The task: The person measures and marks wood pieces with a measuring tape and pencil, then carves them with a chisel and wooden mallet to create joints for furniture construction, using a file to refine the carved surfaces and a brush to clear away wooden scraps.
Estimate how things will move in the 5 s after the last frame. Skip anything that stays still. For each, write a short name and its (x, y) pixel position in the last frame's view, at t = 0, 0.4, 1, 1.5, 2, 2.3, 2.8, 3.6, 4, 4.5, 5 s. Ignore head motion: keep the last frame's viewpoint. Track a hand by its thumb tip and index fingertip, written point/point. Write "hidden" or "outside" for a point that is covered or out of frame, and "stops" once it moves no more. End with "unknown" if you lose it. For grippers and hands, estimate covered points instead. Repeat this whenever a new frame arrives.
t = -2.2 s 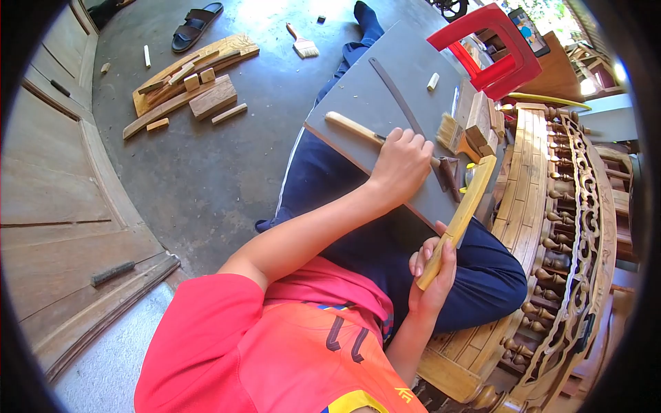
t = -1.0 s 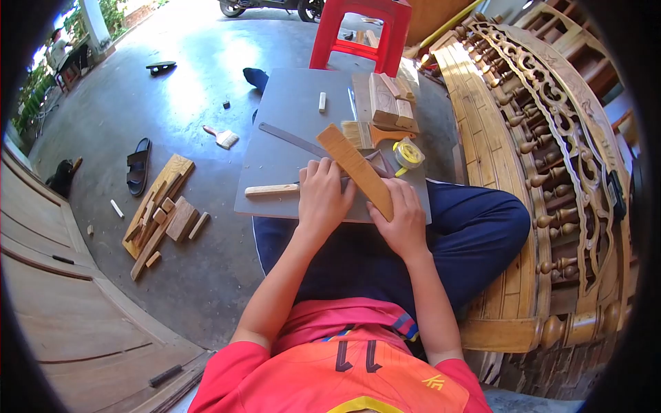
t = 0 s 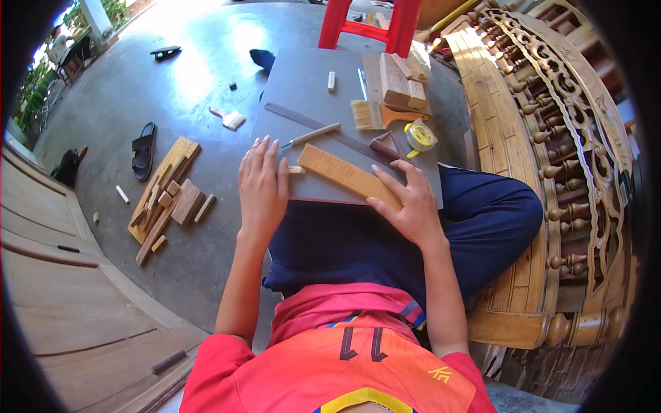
small pale wooden stick: (293, 169) (298, 170) (297, 169) (279, 170) (279, 170) (279, 170) (285, 168) (251, 169) (258, 169) (258, 165) (260, 164)
long thin dark metal blade (file): (328, 132) (328, 132) (328, 132) (328, 132) (328, 132) (321, 128) (327, 122) (313, 145) (304, 170) (293, 166) (292, 166)
left hand: (282, 161)/(272, 142) (287, 163)/(281, 144) (284, 162)/(280, 140) (234, 175)/(233, 155) (269, 177)/(257, 150) (271, 177)/(262, 150) (278, 179)/(276, 162) (257, 171)/(249, 165) (270, 163)/(265, 155) stops
right hand: (372, 201)/(378, 167) (367, 191)/(375, 162) (370, 190)/(381, 166) (391, 164)/(389, 154) (377, 159)/(384, 151) (376, 158)/(385, 150) (387, 151)/(391, 148) (375, 183)/(377, 180) (358, 211)/(363, 207) (346, 219)/(337, 194) (347, 221)/(339, 196)

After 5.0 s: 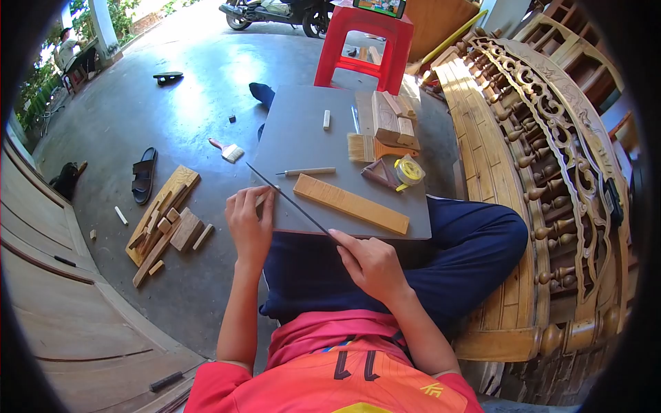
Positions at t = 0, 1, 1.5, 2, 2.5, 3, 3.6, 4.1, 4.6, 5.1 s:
long thin dark metal blade (file): (291, 201) (293, 198) (291, 198) (291, 198) (290, 199) (288, 199) (288, 199) (280, 192) (273, 189) (285, 196)
right hand: (341, 251)/(334, 229) (345, 237)/(344, 223) (341, 238)/(340, 226) (339, 239)/(339, 228) (337, 239)/(337, 227) (335, 239)/(335, 228) (318, 227)/(317, 216) (322, 227)/(323, 218) (323, 235)/(305, 205) (331, 244)/(317, 218)

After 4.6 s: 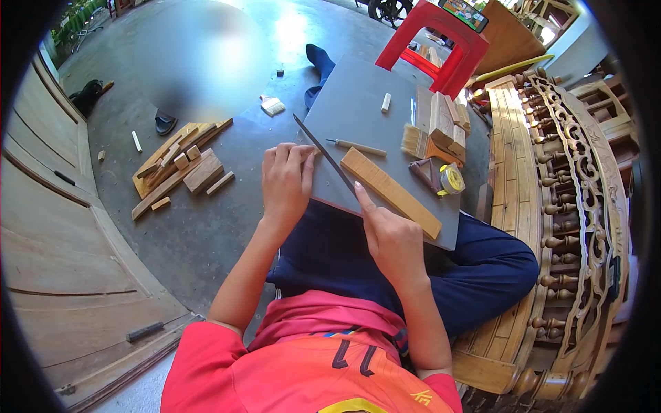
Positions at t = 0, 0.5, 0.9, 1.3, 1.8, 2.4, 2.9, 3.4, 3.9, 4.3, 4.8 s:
long thin dark metal blade (file): (326, 155) (336, 166) (330, 166) (330, 164) (334, 163) (336, 164) (336, 164) (335, 161) (332, 160) stops
right hand: (365, 218)/(359, 182) (369, 229)/(366, 199) (364, 231)/(361, 201) (361, 231)/(359, 197) (364, 234)/(363, 198) (366, 236)/(365, 200) (366, 234)/(366, 197) (366, 233)/(364, 196) (363, 230)/(362, 193) (360, 232)/(358, 194) (359, 231)/(357, 193)

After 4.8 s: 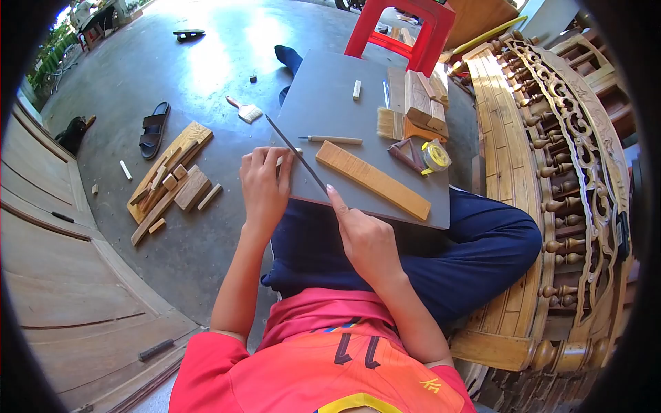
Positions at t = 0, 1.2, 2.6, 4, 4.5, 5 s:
small pale wooden stick: (281, 159) (281, 160) (279, 158) (280, 142) stops
long thin dark metal blade (file): (299, 156) (299, 154) (299, 151) (282, 141) (267, 131) (275, 130)
left hand: (289, 157)/(284, 154) (289, 157)/(285, 155) (288, 154)/(283, 152) (281, 143)/(273, 143) stops
right hand: (342, 223)/(332, 185) (344, 221)/(334, 185) (342, 216)/(330, 178) (326, 192)/(312, 159) (308, 171)/(301, 148) (313, 171)/(304, 149)

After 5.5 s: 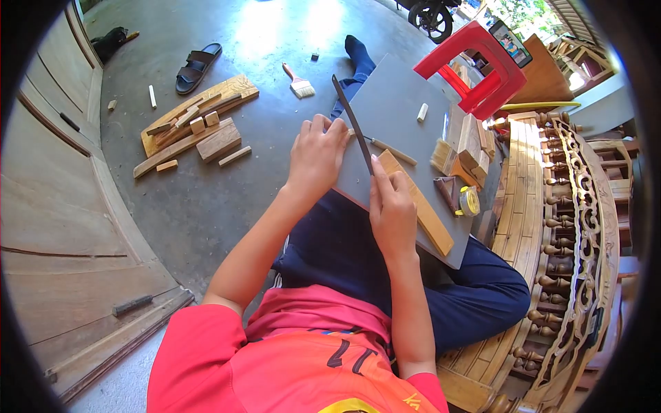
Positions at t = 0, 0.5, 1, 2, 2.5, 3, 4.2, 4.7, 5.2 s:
long thin dark metal blade (file): (354, 124) (350, 116) (353, 115) (367, 141) (368, 129) (368, 127) (360, 127) stops
right hand: (373, 183)/(375, 157) (371, 177)/(372, 150) (370, 172)/(371, 146) (386, 209)/(386, 178) (381, 198)/(384, 167) (379, 195)/(381, 162) stops

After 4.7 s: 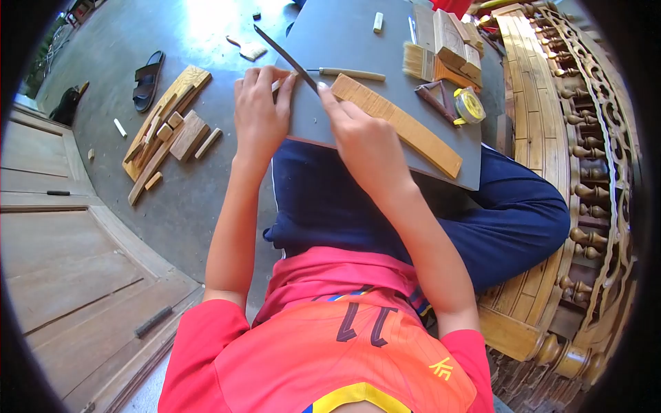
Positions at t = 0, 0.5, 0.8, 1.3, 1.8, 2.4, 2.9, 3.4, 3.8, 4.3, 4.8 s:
small pale wooden stick: (277, 85) (278, 84) (279, 84) (278, 84) hidden hidden (290, 75) hidden hidden hidden hidden
long thin dark metal blade (file): (289, 60) (291, 62) (292, 63) (297, 69) (287, 65) (284, 63) (290, 63) (282, 63) (287, 71) stops
right hand: (341, 120)/(326, 85) (342, 123)/(328, 87) (341, 131)/(328, 94) (329, 118)/(326, 80) (340, 124)/(325, 86) (337, 125)/(319, 87) (350, 121)/(329, 83) (345, 125)/(325, 86) (348, 135)/(327, 94) (343, 130)/(320, 89) (344, 129)/(321, 86)

